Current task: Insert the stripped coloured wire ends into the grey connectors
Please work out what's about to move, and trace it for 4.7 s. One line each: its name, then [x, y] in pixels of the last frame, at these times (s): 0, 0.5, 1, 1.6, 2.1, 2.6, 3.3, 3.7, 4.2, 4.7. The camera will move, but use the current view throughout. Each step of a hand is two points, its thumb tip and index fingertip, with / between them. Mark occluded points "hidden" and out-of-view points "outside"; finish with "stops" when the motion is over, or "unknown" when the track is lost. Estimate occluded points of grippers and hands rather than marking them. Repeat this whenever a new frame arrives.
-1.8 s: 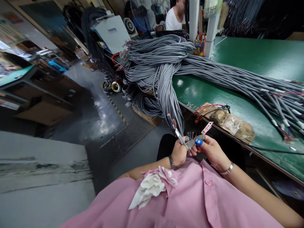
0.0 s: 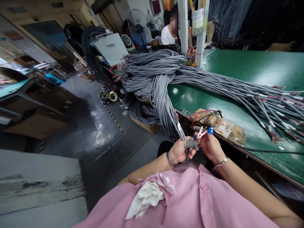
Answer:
grey cables with stripped coloured wire ends: [182, 134] [181, 134] [180, 136] [179, 138] [182, 144] [178, 144] [180, 146] [180, 146] [182, 146] [178, 137]
left hand: [196, 143]/[195, 146] [195, 143]/[194, 147] [196, 146]/[194, 151] [195, 145]/[193, 149] [196, 149]/[193, 154] [191, 146]/[190, 152] [193, 148]/[191, 155] [193, 149]/[191, 155] [195, 149]/[192, 156] [193, 141]/[191, 147]
right hand: [211, 128]/[198, 133] [208, 127]/[198, 131] [211, 128]/[199, 133] [208, 132]/[200, 136] [194, 145]/[194, 146] [199, 140]/[200, 142] [193, 145]/[194, 147] [192, 146]/[193, 147] [194, 144]/[196, 146] [207, 129]/[199, 136]

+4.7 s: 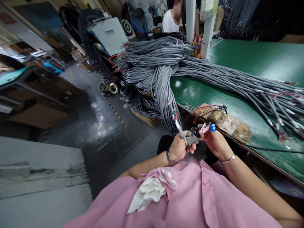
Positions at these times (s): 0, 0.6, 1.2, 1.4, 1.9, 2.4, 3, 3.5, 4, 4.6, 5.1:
grey cables with stripped coloured wire ends: [181, 132] [182, 136] [182, 131] [184, 131] [180, 139] [185, 141] [185, 142] [177, 139] [180, 139] [179, 141] [176, 140]
left hand: [196, 137]/[194, 142] [197, 142]/[194, 147] [197, 138]/[195, 142] [199, 138]/[197, 143] [195, 144]/[193, 150] [198, 148]/[194, 152] [200, 151]/[198, 156] [193, 142]/[193, 150] [195, 143]/[194, 150] [192, 143]/[193, 148] [190, 140]/[190, 145]
right hand: [212, 125]/[202, 132] [213, 126]/[203, 132] [211, 125]/[204, 130] [211, 124]/[204, 126] [208, 134]/[202, 140] [198, 147]/[198, 146] [196, 145]/[198, 148] [196, 141]/[197, 143] [194, 139]/[195, 142] [195, 142]/[196, 144] [195, 143]/[197, 145]

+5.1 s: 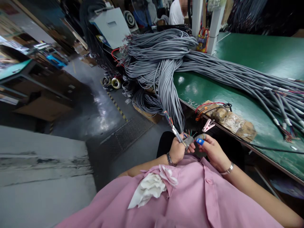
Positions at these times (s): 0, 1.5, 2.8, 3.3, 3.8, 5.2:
grey cables with stripped coloured wire ends: [178, 136] [188, 127] [185, 129] [184, 132] [185, 132] [184, 137]
left hand: [192, 137]/[192, 142] [202, 139]/[199, 142] [201, 138]/[198, 143] [201, 134]/[200, 139] [201, 135]/[200, 141] [198, 138]/[197, 142]
right hand: [197, 140]/[199, 142] [216, 122]/[206, 125] [222, 123]/[206, 127] [218, 124]/[208, 127] [218, 122]/[207, 124] [212, 131]/[204, 135]

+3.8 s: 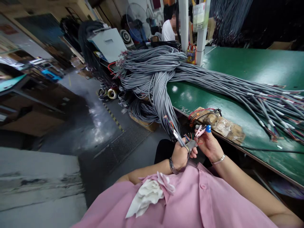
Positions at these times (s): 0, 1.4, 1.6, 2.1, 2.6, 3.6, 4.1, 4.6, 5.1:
left hand: [194, 141]/[193, 146] [191, 143]/[191, 148] [194, 147]/[193, 152] [191, 142]/[190, 147] [192, 145]/[192, 152] [190, 144]/[190, 149] [197, 143]/[196, 147] [193, 146]/[193, 151] [193, 139]/[192, 144]
right hand: [209, 127]/[199, 129] [204, 136]/[197, 140] [196, 145]/[196, 146] [198, 146]/[197, 144] [196, 142]/[196, 144] [202, 136]/[199, 140] [205, 128]/[200, 133] [209, 127]/[199, 132] [205, 128]/[202, 132]

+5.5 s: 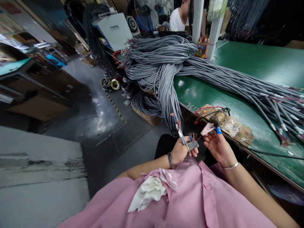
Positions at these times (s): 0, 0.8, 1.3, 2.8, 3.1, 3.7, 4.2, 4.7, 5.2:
grey cables with stripped coloured wire ends: [181, 136] [172, 142] [170, 144] [179, 143] [187, 146] [182, 144] [184, 147] [182, 145] [179, 143]
left hand: [197, 141]/[196, 146] [183, 150]/[187, 149] [177, 158]/[180, 156] [190, 145]/[191, 151] [198, 152]/[195, 152] [195, 147]/[191, 151] [198, 154]/[192, 157] [196, 151]/[191, 153] [192, 145]/[190, 149]
right hand: [217, 129]/[209, 132] [193, 150]/[192, 149] [187, 150]/[187, 148] [199, 146]/[197, 143] [196, 143]/[197, 143] [211, 138]/[203, 140] [202, 139]/[204, 139] [193, 146]/[194, 147] [195, 144]/[196, 146]

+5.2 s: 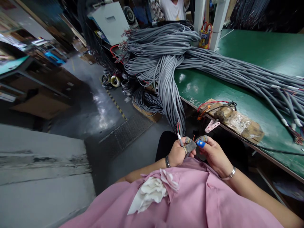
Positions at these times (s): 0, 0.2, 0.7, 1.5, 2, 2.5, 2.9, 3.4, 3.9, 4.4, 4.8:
grey cables with stripped coloured wire ends: [181, 141] [180, 139] [180, 139] [178, 139] [183, 133] [192, 128] [193, 128] [188, 130] [190, 130] [186, 131] [189, 130]
left hand: [196, 143]/[194, 147] [195, 142]/[192, 146] [194, 141]/[192, 146] [192, 139]/[191, 143] [198, 142]/[193, 145] [207, 137]/[202, 139] [207, 138]/[202, 140] [204, 138]/[198, 141] [206, 138]/[201, 141] [204, 140]/[199, 144] [205, 135]/[201, 141]
right hand: [199, 142]/[200, 144] [198, 141]/[200, 142] [198, 140]/[200, 142] [196, 149]/[199, 151] [223, 128]/[212, 133] [222, 122]/[212, 127] [223, 122]/[212, 127] [220, 124]/[212, 128] [223, 120]/[210, 124] [219, 124]/[212, 126] [223, 122]/[209, 127]

